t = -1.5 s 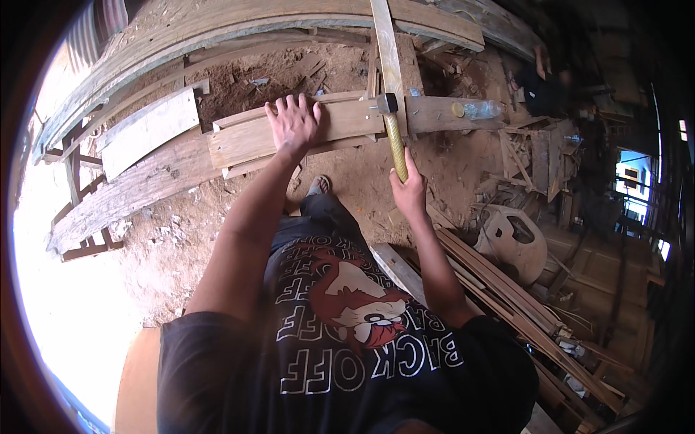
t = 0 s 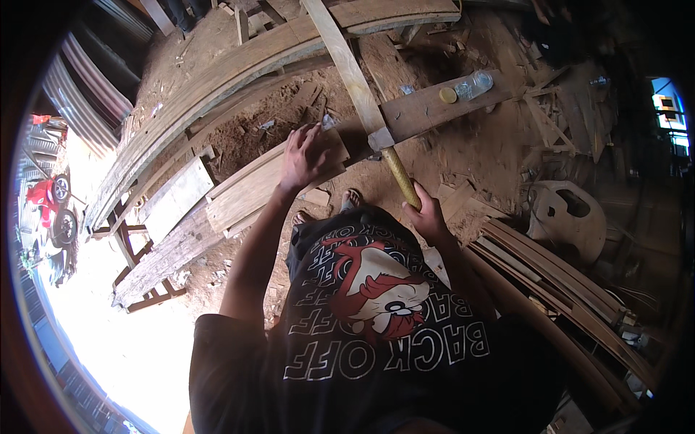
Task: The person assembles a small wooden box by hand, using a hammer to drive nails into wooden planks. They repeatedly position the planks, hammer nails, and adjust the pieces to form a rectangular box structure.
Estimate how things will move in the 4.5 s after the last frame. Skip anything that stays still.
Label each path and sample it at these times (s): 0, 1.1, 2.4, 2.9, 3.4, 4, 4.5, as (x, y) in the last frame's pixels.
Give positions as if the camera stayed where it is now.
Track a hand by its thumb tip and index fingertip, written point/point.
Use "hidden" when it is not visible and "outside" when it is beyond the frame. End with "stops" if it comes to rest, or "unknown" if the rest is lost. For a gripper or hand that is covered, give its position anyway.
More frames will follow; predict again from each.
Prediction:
hammer with yellow handle: (395, 166) (369, 150) (369, 151) (363, 158) (392, 126) (401, 119) (390, 113)
left hand: (322, 156)/(316, 130) (275, 159)/(263, 151) stops
right hand: (405, 205)/(408, 182) (363, 188)/(370, 184) (368, 192)/(374, 184) (370, 191)/(374, 184) (377, 181)/(383, 171) (382, 176)/(386, 166) (381, 173)/(383, 167)

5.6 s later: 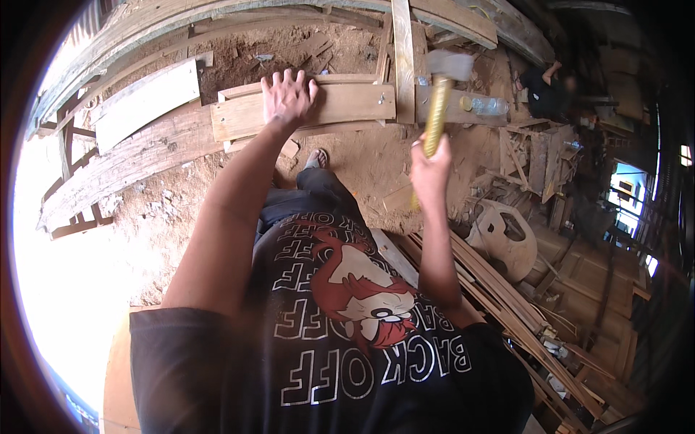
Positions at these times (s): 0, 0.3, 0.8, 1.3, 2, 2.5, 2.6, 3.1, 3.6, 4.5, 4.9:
hammer with yellow handle: (439, 106) (392, 127) (451, 112) (435, 132) (441, 113) (399, 122) (412, 134) (429, 178) (468, 145) (460, 107) (458, 101)
left hand: (312, 82)/(299, 74) (313, 84)/(299, 76) (312, 82)/(299, 74) (309, 83)/(296, 73) (308, 80)/(295, 73) (309, 79)/(297, 73) (309, 80)/(298, 70) (349, 124)/(358, 92) (344, 122)/(362, 93) (343, 120)/(357, 94) (351, 124)/(355, 94)
right hand: (415, 147)/(419, 139) (394, 155)/(402, 146) (423, 142)/(431, 138) (412, 164)/(416, 159) (415, 147)/(422, 142) (385, 160)/(388, 152) (390, 170)/(393, 164) (405, 205)/(406, 198) (440, 169)/(444, 164) (436, 121)/(445, 118) (424, 107)/(427, 107)

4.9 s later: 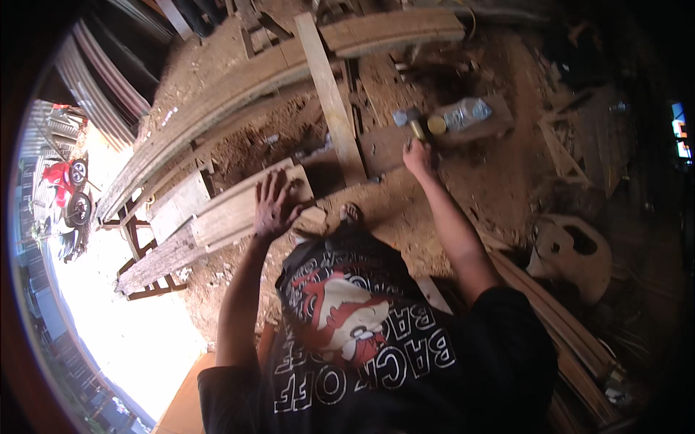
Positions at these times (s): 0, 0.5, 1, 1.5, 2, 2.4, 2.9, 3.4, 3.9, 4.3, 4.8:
hammer with yellow handle: (416, 130) (417, 128) (422, 144) stops
wooden plank box: (253, 205) (248, 206) (248, 208) (245, 210) (238, 213) (253, 207) (251, 212) (242, 187) (258, 204) (266, 208) (250, 207)
left hand: (300, 206)/(292, 178) (301, 203)/(295, 176) (302, 198)/(296, 177) (316, 218)/(317, 206) (237, 251)/(241, 248) (250, 248)/(257, 242) (263, 235)/(268, 230) (230, 194)/(238, 196) (250, 174)/(253, 169) (268, 178)/(268, 164) (247, 168)/(248, 163)
right hand: (405, 146)/(411, 143) (408, 145)/(413, 143) (394, 140)/(397, 145) (322, 206)/(323, 214) (272, 173)/(275, 157) (242, 185)/(254, 177) (234, 200)/(245, 184) (249, 153)/(264, 146) (287, 206)/(296, 201) (292, 211)/(295, 210) (298, 210)/(306, 208)

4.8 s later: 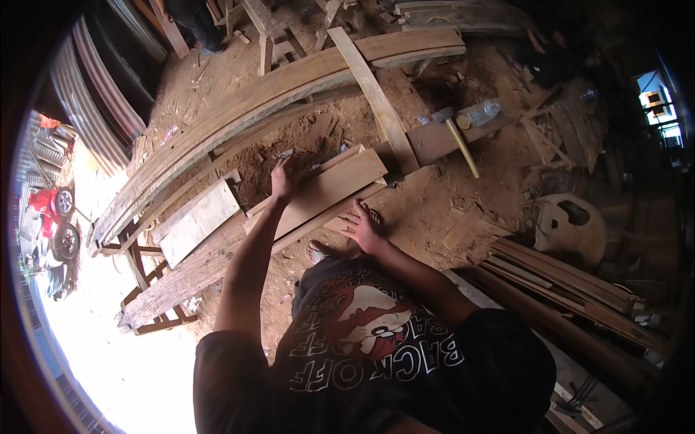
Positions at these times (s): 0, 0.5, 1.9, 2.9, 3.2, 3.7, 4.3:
left hand: (300, 164)/(299, 161) (334, 170)/(333, 166) (310, 182)/(308, 179) (313, 170)/(313, 164) (337, 131)/(334, 128) (339, 169)/(338, 165) (351, 166)/(352, 160)
right hand: (359, 201)/(356, 204) (427, 223)/(425, 226) (458, 213)/(456, 214) (455, 225)/(454, 224) (447, 213)/(446, 212) (471, 214)/(483, 208) (456, 165)/(463, 152)

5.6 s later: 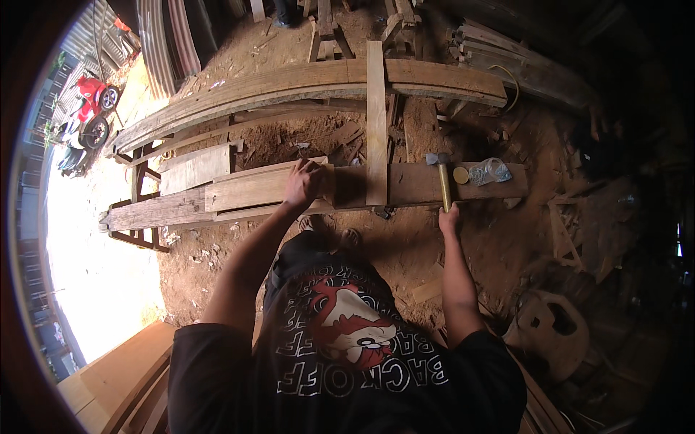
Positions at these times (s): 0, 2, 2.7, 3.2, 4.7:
hammer with yellow handle: (444, 182) (358, 201) (363, 208) (365, 190) (359, 197)
left hand: (322, 179)/(323, 170) (339, 203)/(340, 177) (296, 173)/(292, 154) (296, 173)/(293, 158) (300, 172)/(297, 159)
right hand: (440, 206)/(450, 199) (366, 237)/(375, 230) (365, 246)/(375, 243) (366, 230)/(375, 224) (360, 234)/(370, 229)

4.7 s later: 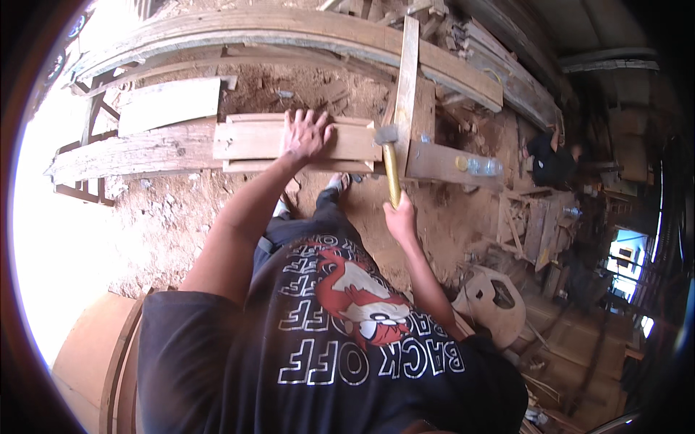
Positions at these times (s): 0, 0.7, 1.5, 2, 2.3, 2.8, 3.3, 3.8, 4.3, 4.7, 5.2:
hammer with yellow handle: (391, 166) (397, 179) (394, 176) (399, 189) (388, 186) (376, 180) (375, 178) (375, 178) (385, 186) (376, 178) (371, 177)
right hand: (388, 202)/(396, 198) (385, 215)/(391, 215) (382, 201)/(383, 202) (380, 215)/(386, 212) (367, 206)/(375, 205) (353, 196)/(359, 195) (349, 193)/(357, 193) (355, 186)/(359, 189) (366, 201)/(371, 199) (354, 194)/(360, 191) (346, 189)/(353, 187)

